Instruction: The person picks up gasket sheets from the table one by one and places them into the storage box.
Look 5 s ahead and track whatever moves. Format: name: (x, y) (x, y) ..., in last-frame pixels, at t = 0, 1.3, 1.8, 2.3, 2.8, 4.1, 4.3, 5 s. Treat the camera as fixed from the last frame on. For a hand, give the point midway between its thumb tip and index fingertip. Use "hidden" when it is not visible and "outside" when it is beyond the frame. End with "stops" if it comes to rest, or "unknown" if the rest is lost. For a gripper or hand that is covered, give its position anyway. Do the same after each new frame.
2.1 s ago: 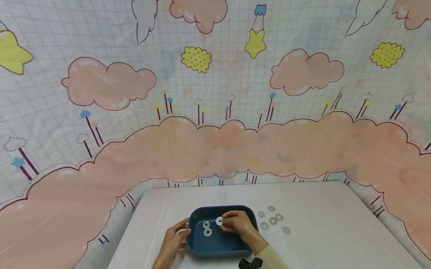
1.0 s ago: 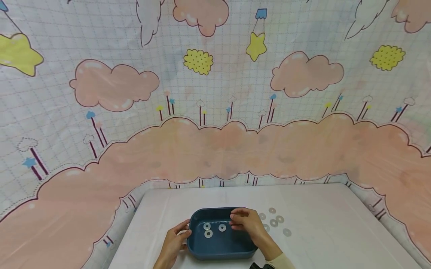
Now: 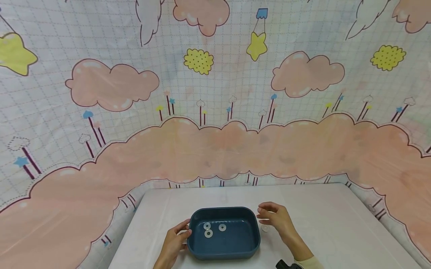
right hand: (254, 207) (277, 207) (278, 210) (278, 215) (277, 218) (279, 220) (280, 218) (280, 215)

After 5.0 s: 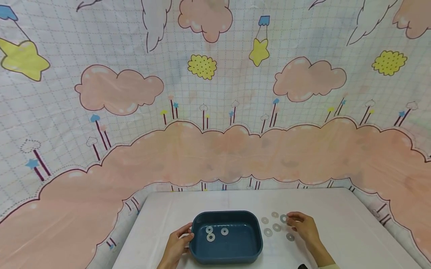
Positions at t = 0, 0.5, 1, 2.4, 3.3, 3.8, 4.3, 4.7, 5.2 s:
silver metal washer: (284, 218) (280, 216) (273, 213) (242, 217) (222, 229) (214, 237) (212, 241) (216, 249) (216, 247)
right hand: (282, 218) (277, 214) (271, 212) (240, 214) (220, 226) (212, 234) (210, 238) (211, 239) (215, 232)

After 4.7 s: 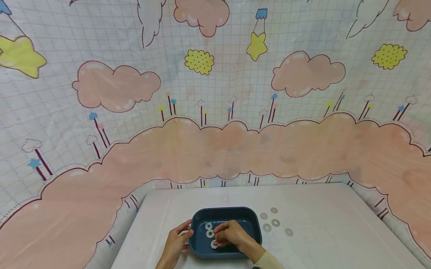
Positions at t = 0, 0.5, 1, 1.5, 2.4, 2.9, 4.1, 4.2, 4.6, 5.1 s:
right hand: (209, 235) (213, 228) (223, 223) (236, 220) (259, 210) (270, 208) (286, 224) (286, 225) (285, 228) (284, 228)

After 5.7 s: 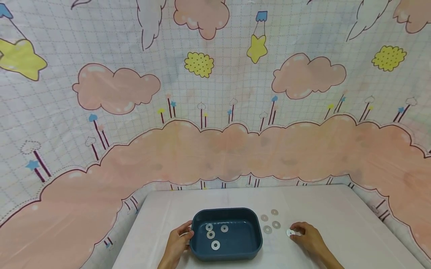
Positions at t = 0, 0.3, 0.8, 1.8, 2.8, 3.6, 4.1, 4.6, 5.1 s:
silver metal washer: (291, 233) (292, 233) (291, 235) (283, 224) (259, 214) (242, 218) (233, 221) (229, 230) (228, 234)
right hand: (286, 233) (288, 233) (288, 232) (279, 220) (257, 210) (239, 215) (230, 218) (225, 227) (224, 232)

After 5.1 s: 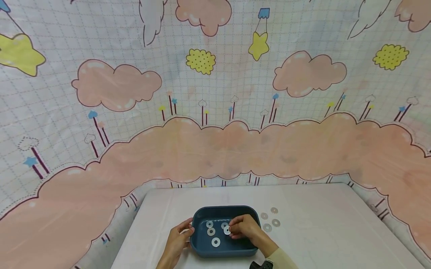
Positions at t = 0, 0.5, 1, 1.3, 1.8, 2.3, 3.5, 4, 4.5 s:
right hand: (224, 228) (226, 224) (234, 218) (241, 216) (254, 211) (266, 209) (276, 205) (274, 205) (272, 206)

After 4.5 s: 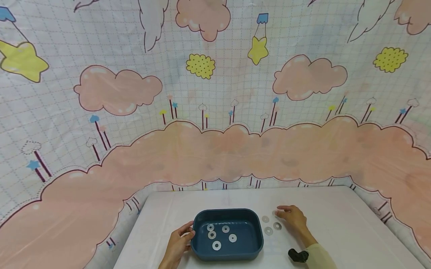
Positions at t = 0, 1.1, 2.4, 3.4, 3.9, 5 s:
silver metal washer: (275, 214) (277, 214) (277, 214) (268, 211) (262, 211) (245, 217)
right hand: (273, 210) (273, 214) (274, 212) (265, 207) (259, 208) (242, 214)

